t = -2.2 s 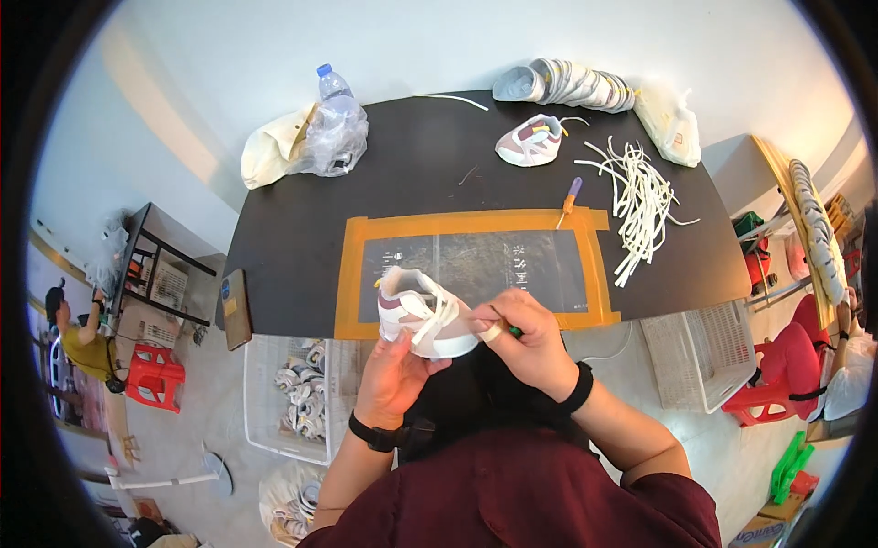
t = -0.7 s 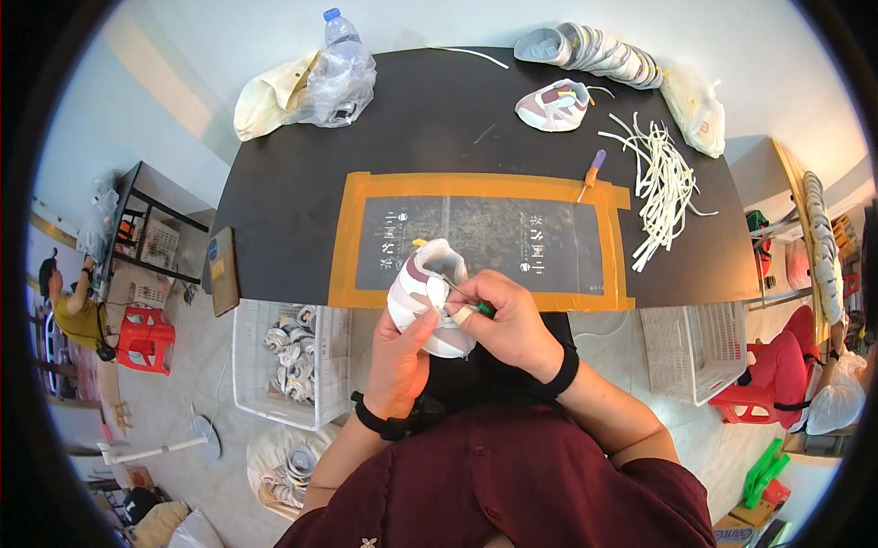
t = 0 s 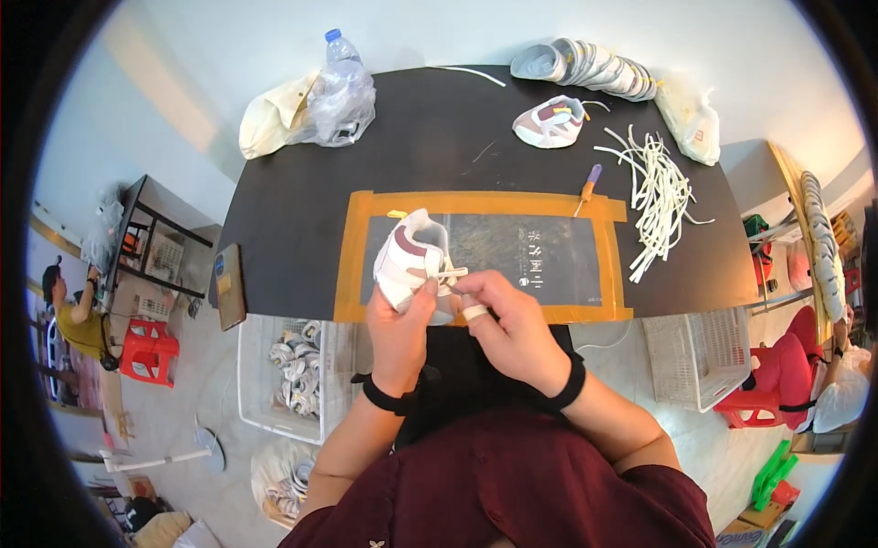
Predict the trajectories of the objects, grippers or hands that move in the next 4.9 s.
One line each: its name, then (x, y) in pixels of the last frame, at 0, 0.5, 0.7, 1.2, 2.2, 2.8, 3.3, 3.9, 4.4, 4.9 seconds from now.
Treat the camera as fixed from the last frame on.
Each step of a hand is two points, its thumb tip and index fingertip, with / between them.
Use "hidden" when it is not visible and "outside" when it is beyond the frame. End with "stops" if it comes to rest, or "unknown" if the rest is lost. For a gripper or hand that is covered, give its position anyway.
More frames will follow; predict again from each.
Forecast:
white and mauve shoe upper with lace: (413, 263) (422, 262) (423, 261) (429, 260) (432, 254) (428, 254) (437, 258) (433, 268) (443, 316) (443, 318)
green-handled lacing hook: hidden hidden hidden hidden hidden hidden hidden (504, 261) (479, 299) (483, 288)
left hand: (431, 286)/(421, 259) (435, 283)/(428, 259) (435, 281)/(428, 257) (441, 280)/(436, 263) (428, 270)/(429, 257) (428, 272)/(430, 260) (430, 275)/(433, 265) (422, 276)/(423, 256) (427, 313)/(431, 285) (423, 325)/(422, 294)
right hand: (469, 305)/(466, 292) (462, 296)/(459, 284) (466, 298)/(461, 282) (471, 285)/(466, 274) (445, 270)/(447, 266) (441, 281)/(444, 275) (437, 271)/(446, 263) (466, 275)/(471, 255) (455, 312)/(448, 301) (462, 307)/(449, 298)

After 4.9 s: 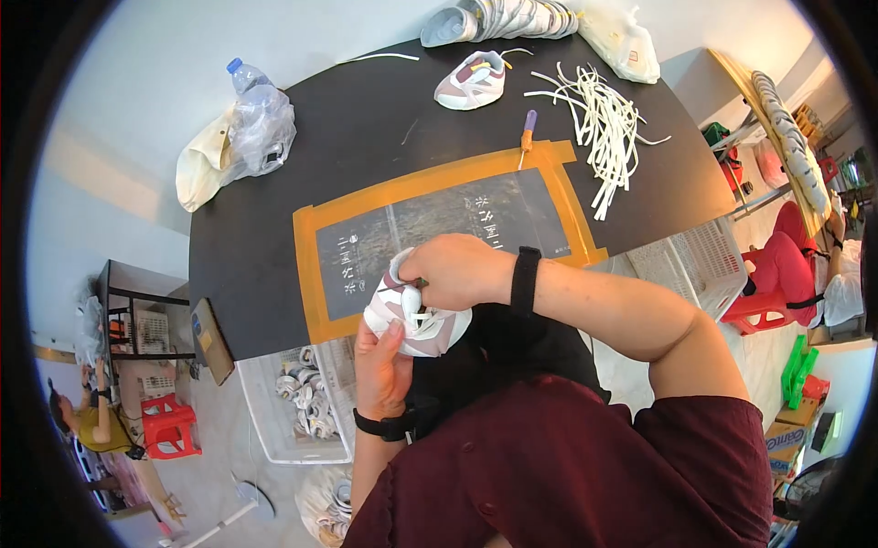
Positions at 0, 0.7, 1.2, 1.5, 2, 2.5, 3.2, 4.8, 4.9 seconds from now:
white and mauve shoe upper with lace: (414, 310) (407, 312) (391, 241) (424, 230) (446, 239) (449, 242) (448, 236) (439, 241) (439, 241)
left hand: (397, 322)/(388, 292) (378, 325)/(372, 291) (417, 281)/(413, 254) (424, 280)/(424, 241) (424, 277)/(432, 255) (440, 228)/(439, 222) (444, 223)/(437, 214) (439, 216)/(427, 216) (439, 216)/(426, 216)
right hand: (429, 293)/(416, 287) (426, 272)/(415, 267) (443, 269)/(428, 248) (470, 242)/(458, 226) (474, 263)/(463, 254) (471, 269)/(457, 253) (464, 267)/(454, 237) (457, 265)/(444, 231) (457, 265)/(444, 231)

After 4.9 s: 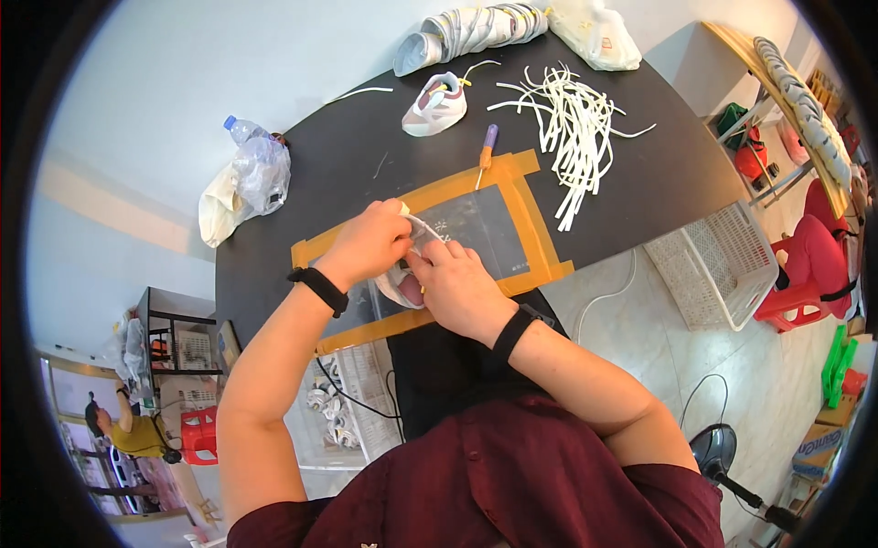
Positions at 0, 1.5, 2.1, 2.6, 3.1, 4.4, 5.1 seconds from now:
left hand: (407, 242)/(397, 243) (397, 239)/(389, 241) (391, 242)/(382, 243) (391, 241)/(385, 240) (393, 242)/(385, 245) (387, 253)/(383, 256) (376, 269)/(389, 254)
right hand: (425, 287)/(412, 256) (420, 284)/(417, 270) (418, 282)/(407, 249) (415, 285)/(405, 260) (404, 290)/(409, 262) (409, 291)/(404, 268) (431, 308)/(417, 304)

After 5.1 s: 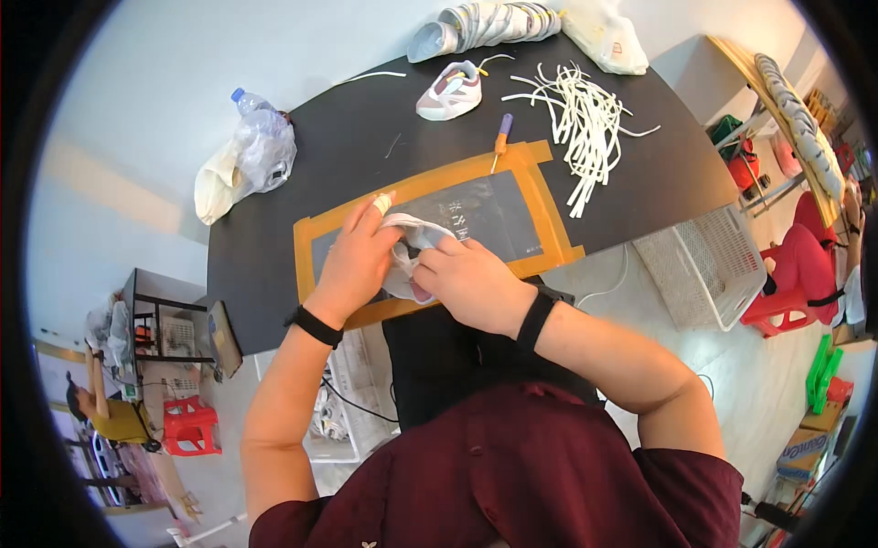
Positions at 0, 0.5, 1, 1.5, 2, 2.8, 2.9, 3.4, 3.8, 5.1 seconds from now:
left hand: (385, 248)/(400, 233) (403, 262)/(394, 261) (396, 264)/(394, 258) (392, 260)/(391, 252) (388, 254)/(387, 247) (390, 254)/(390, 247) (386, 248)/(387, 241) (388, 247)/(392, 238) (388, 240)/(391, 237) (386, 235)/(391, 232)
right hand: (441, 289)/(427, 284) (436, 295)/(428, 285) (432, 293)/(421, 278) (431, 288)/(410, 261) (430, 288)/(413, 260) (430, 287)/(414, 258) (426, 288)/(414, 260) (427, 287)/(412, 254) (425, 283)/(411, 249) (423, 275)/(411, 248)

